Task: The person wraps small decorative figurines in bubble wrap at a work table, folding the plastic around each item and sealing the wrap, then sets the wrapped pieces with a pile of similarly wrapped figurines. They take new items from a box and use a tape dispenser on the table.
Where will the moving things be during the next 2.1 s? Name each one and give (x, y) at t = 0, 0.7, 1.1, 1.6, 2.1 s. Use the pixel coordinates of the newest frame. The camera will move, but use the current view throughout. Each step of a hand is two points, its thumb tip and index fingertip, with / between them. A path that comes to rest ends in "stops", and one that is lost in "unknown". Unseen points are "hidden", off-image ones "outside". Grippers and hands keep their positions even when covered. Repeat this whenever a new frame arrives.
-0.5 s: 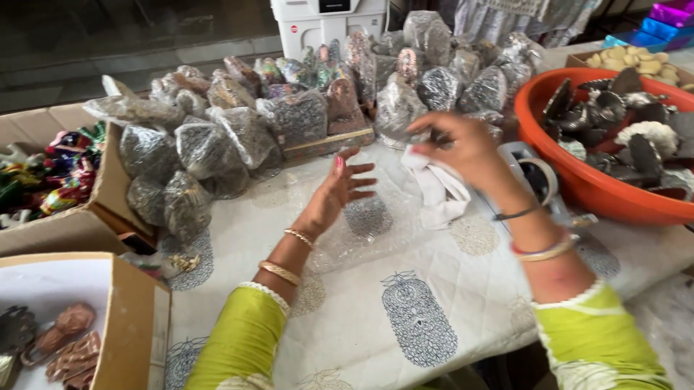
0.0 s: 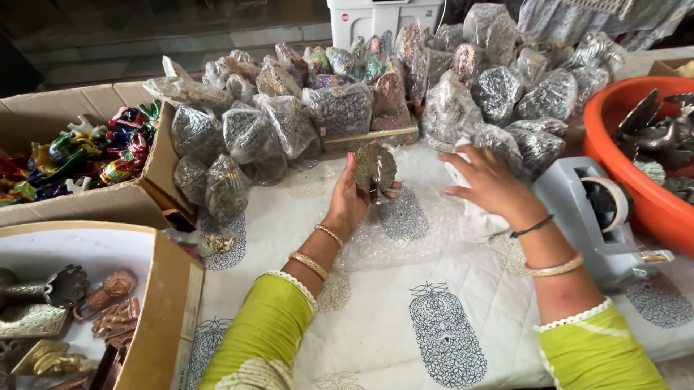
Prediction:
dark metal figurine: (375, 171) (382, 195) (379, 183) (375, 195) (389, 200)
white cloth: (475, 208) (394, 156) (395, 200) (386, 172) (424, 187)
clear plastic wrap sheet: (399, 230) (399, 230) (383, 232) (381, 227) (394, 208)
left hand: (349, 153)/(378, 148) (361, 163)/(390, 170) (354, 162)/(379, 163) (355, 164)/(386, 171) (380, 169)/(395, 177)
right hand: (445, 195)/(438, 161) (395, 196)/(385, 164) (402, 209)/(395, 201) (381, 213)/(373, 195) (435, 175)/(427, 176)

